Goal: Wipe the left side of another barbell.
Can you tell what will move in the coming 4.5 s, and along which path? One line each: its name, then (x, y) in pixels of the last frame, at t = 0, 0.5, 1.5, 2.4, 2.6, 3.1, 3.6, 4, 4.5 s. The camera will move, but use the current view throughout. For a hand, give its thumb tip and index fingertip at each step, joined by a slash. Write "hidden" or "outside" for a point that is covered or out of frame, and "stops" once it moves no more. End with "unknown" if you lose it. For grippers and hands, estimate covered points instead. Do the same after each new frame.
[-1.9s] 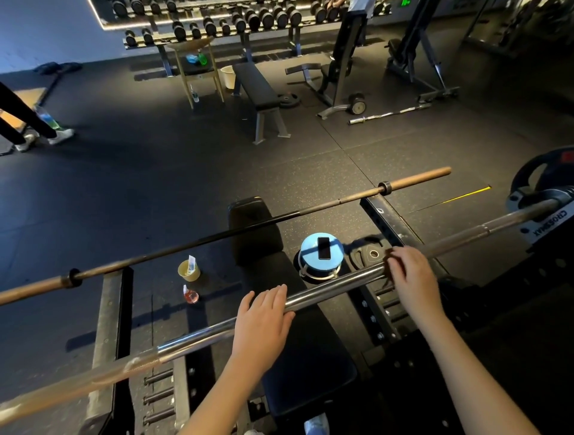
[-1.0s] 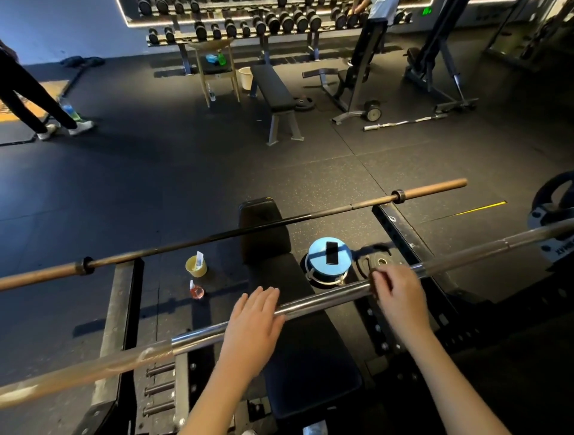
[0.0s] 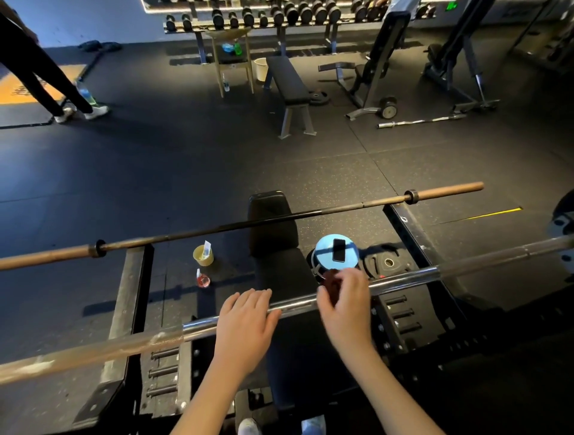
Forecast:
dark brown cloth: (332, 286) (285, 308) (285, 311) (312, 303) (333, 297) (344, 294) (372, 289) (385, 285) (396, 281)
left hand: (276, 311)/(269, 305) (249, 307)/(241, 291) (231, 315)/(230, 298) (232, 311)/(228, 298) (231, 306)/(228, 294) (306, 298)/(302, 274) (307, 310)/(302, 291) stops
right hand: (320, 288)/(332, 277) (279, 310)/(283, 300) (284, 326)/(283, 301) (310, 310)/(309, 291) (326, 299)/(330, 285) (341, 296)/(343, 281) (369, 292)/(365, 277) (384, 288)/(386, 272) (397, 284)/(395, 270)

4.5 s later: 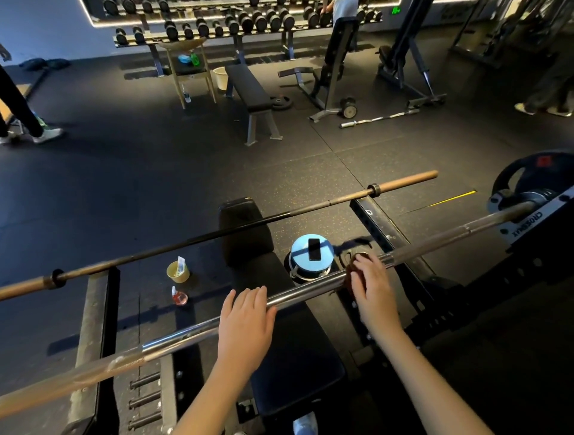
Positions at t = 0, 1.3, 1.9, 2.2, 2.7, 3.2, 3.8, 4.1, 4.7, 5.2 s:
dark brown cloth: (354, 272) (271, 307) (276, 298) (219, 324) (193, 335) (182, 344) (160, 349) (143, 359) (115, 361) (107, 348)
left hand: (271, 311)/(264, 293) (227, 340)/(225, 315) (216, 343)/(214, 317) (193, 347)/(190, 323) (100, 382)/(92, 359) (93, 376)/(88, 355) (84, 377)/(82, 355) (81, 376)/(81, 357) (74, 376)/(80, 354) (74, 376)/(80, 352)
right hand: (355, 275)/(354, 261) (267, 309)/(267, 297) (265, 296)/(268, 298) (208, 324)/(214, 320) (183, 338)/(189, 334) (173, 351)/(176, 338) (150, 357)/(157, 347) (129, 369)/(134, 349) (98, 358)/(115, 364) (84, 349)/(103, 347)

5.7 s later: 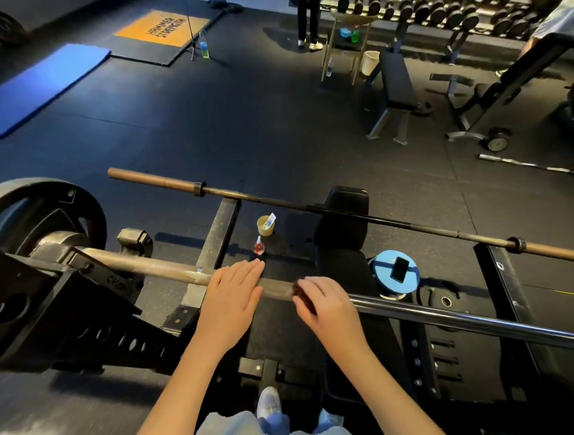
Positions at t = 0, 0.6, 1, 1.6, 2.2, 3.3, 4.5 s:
dark brown cloth: (301, 295) (286, 294) (287, 287) (291, 293) (296, 294) (224, 281) (225, 284)
left hand: (259, 285)/(261, 265) (255, 292)/(260, 264) (257, 292)/(261, 264) (252, 294)/(255, 265) (253, 290)/(252, 265) (177, 296)/(162, 266) (174, 296)/(162, 257)
right hand: (298, 300)/(299, 284) (284, 298)/(285, 283) (284, 295)/(286, 286) (294, 308)/(288, 296) (294, 297)/(292, 292) (207, 283)/(214, 272) (214, 299)/(214, 281)

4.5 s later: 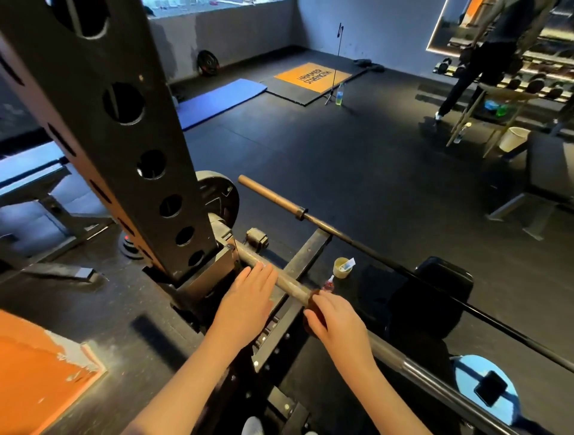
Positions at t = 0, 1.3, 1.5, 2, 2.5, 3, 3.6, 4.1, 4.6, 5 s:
dark brown cloth: (316, 307) (282, 284) (278, 280) (273, 276) (277, 280) (292, 293) (289, 290) (280, 275) (285, 268) (286, 289)
left hand: (273, 297)/(276, 261) (238, 272)/(248, 237) (239, 270)/(247, 235) (242, 271)/(252, 236) (242, 273)/(250, 237) (243, 273)/(252, 237) (243, 274)/(251, 238) (244, 274)/(250, 239) (238, 276)/(244, 241) (236, 275)/(242, 240)
right hand: (303, 316)/(307, 300) (270, 291)/(275, 273) (267, 282)/(275, 274) (260, 277)/(269, 267) (268, 286)/(274, 271) (287, 321)/(288, 293) (278, 291)/(285, 280) (269, 270)/(277, 265) (278, 262)/(281, 250) (275, 298)/(278, 271)

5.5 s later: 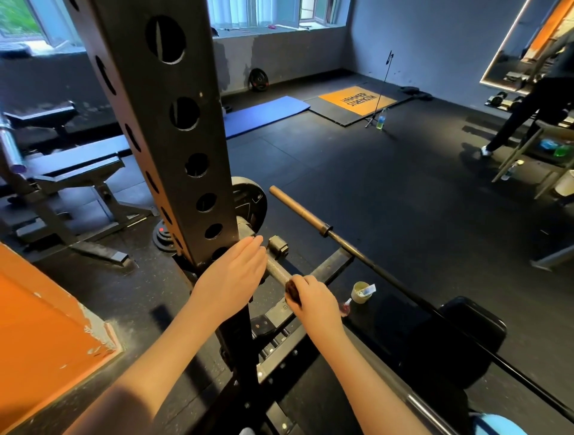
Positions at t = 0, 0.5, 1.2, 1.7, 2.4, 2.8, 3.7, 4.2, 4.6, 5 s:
dark brown cloth: (292, 291) (294, 290) (294, 295) (286, 290) (312, 317) (309, 314) (337, 337) (343, 341) (382, 389) (367, 372)
left hand: (259, 276)/(274, 244) (257, 275)/(272, 244) (254, 277)/(266, 246) (252, 280)/(263, 247) (254, 279)/(259, 250) (254, 277)/(258, 250) (290, 310)/(295, 287) (311, 314)/(314, 287) stops
right hand: (284, 291)/(287, 275) (284, 291)/(290, 276) (283, 297)/(288, 282) (279, 292)/(283, 274) (301, 331)/(308, 306) (298, 326)/(305, 302) (327, 346)/(333, 333) (330, 349)/(339, 339) (372, 409)/(385, 377) (352, 387)/(365, 360)

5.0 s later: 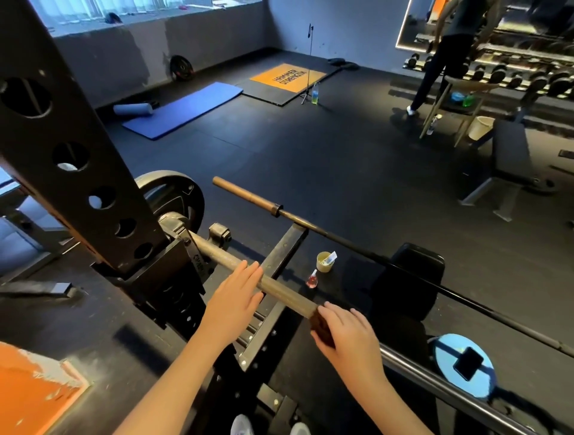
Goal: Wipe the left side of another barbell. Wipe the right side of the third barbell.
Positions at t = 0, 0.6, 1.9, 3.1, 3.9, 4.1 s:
dark brown cloth: (321, 326) (269, 294) (242, 288) (112, 402) outside outside
left hand: (262, 288)/(262, 260) (240, 292)/(236, 265) (188, 333)/(179, 301) outside/(53, 411) outside outside
right hand: (310, 344)/(317, 317) (259, 303)/(266, 291) (234, 299)/(233, 279) (101, 414)/(104, 390) outside outside

